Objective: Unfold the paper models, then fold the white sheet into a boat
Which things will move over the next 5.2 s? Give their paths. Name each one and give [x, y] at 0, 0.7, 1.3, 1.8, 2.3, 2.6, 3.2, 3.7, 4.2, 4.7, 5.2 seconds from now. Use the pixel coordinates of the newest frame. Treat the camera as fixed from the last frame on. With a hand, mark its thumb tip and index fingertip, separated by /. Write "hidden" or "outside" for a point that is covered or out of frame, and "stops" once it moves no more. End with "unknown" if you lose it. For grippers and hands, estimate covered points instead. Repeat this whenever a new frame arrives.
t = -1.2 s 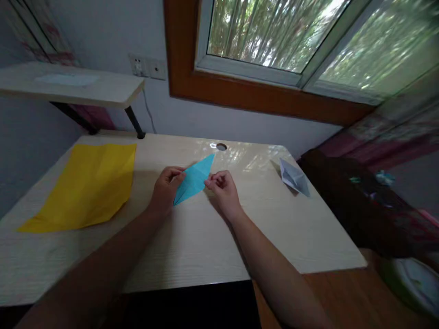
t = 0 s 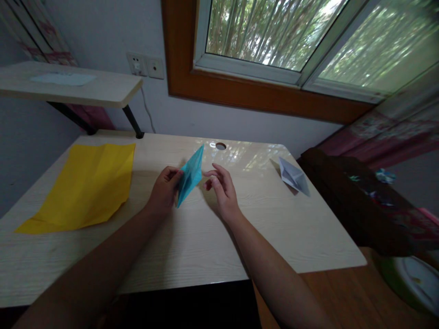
turquoise origami paper: [191, 175] [196, 184] [195, 182] [197, 181] [198, 180] [199, 180] [201, 176] [210, 181] [201, 177] stops
right hand: [214, 179]/[213, 165] [208, 180]/[208, 176] [203, 183]/[204, 177] [203, 184]/[204, 178] [202, 183]/[204, 178] [205, 181]/[205, 178] [212, 179]/[211, 180] [208, 186]/[209, 184] [211, 180]/[212, 181] [214, 179]/[215, 180] [216, 177]/[219, 180]

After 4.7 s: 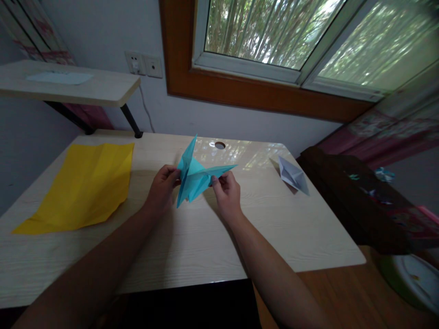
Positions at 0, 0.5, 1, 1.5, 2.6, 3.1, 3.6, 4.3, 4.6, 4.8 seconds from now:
turquoise origami paper: [196, 176] [199, 177] [204, 182] [207, 182] [194, 177] [193, 178] [199, 176] [198, 175] [197, 174] [194, 172]
left hand: [181, 170]/[179, 174] [183, 173]/[179, 176] [189, 177]/[186, 181] [191, 185]/[197, 172] [171, 166]/[170, 166] [187, 178]/[178, 162] [189, 188]/[181, 171] [186, 179]/[177, 161] [176, 167]/[173, 167] [169, 162]/[168, 166]
right hand: [213, 178]/[214, 179] [216, 176]/[219, 180] [207, 181]/[215, 170] unknown

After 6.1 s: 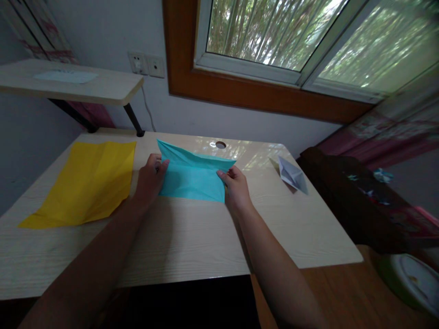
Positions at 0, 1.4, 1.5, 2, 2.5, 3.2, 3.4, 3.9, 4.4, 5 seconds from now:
turquoise origami paper: [194, 175] [181, 187] [181, 187] [184, 189] [182, 189] [184, 194] [186, 195] [183, 189] stops
left hand: [168, 160]/[164, 161] [195, 192]/[197, 178] [195, 193]/[197, 177] [195, 195]/[198, 178] [181, 176]/[175, 162] [198, 191]/[202, 178] [191, 183]/[192, 169] [184, 176]/[178, 162] [184, 175]/[178, 162] [165, 164]/[170, 152]
right hand: [219, 172]/[221, 168] [204, 186]/[206, 175] [205, 185]/[206, 173] [199, 190]/[199, 176] [193, 211]/[200, 177] unknown

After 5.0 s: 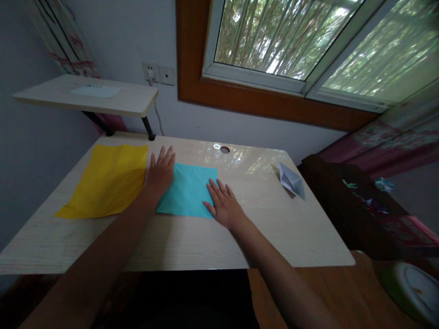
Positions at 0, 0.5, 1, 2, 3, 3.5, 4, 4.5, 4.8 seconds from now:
left hand: [173, 166]/[178, 155] [195, 197]/[196, 182] [185, 195]/[183, 178] [182, 191]/[180, 176] [162, 181]/[164, 169] [162, 182]/[161, 168] [167, 183]/[164, 168] [169, 182]/[160, 167] [170, 182]/[158, 166]
right hand: [205, 204]/[207, 186] [206, 204]/[207, 185] [208, 203]/[211, 185] [194, 186]/[197, 172] [230, 180]/[225, 175] [227, 182]/[221, 180] [218, 188]/[217, 183] stops

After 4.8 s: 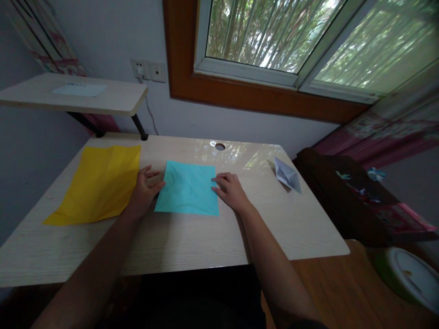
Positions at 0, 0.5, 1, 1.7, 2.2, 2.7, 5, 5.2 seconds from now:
turquoise origami paper: [189, 187] [189, 188] [140, 170] [97, 181] [95, 182] [96, 183] hidden hidden
left hand: [165, 182]/[152, 166] [168, 185]/[155, 167] [114, 165]/[94, 145] [78, 173]/[63, 166] [126, 186]/[123, 175] [135, 190]/[128, 175] unknown

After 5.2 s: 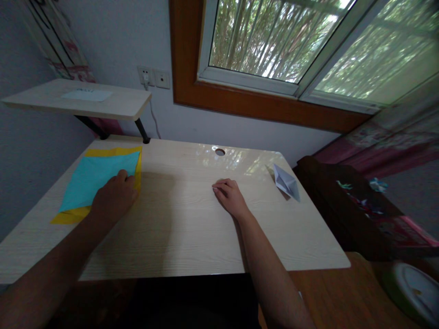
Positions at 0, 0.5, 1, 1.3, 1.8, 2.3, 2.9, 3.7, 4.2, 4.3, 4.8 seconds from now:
turquoise origami paper: hidden [102, 180] [98, 175] stops
yellow paper sheet: [104, 185] [104, 184] [97, 179] stops
white folded paper boat: [287, 183] [287, 183] [287, 183] [287, 183] [287, 183] [287, 183] [287, 183] [252, 180] [222, 178] [210, 181] [190, 184]
right hand: [216, 189]/[212, 187] [216, 190]/[212, 187] [216, 190]/[212, 187] [216, 190]/[212, 187] [216, 189]/[212, 187] [216, 189]/[213, 187] [263, 182]/[261, 176] unknown

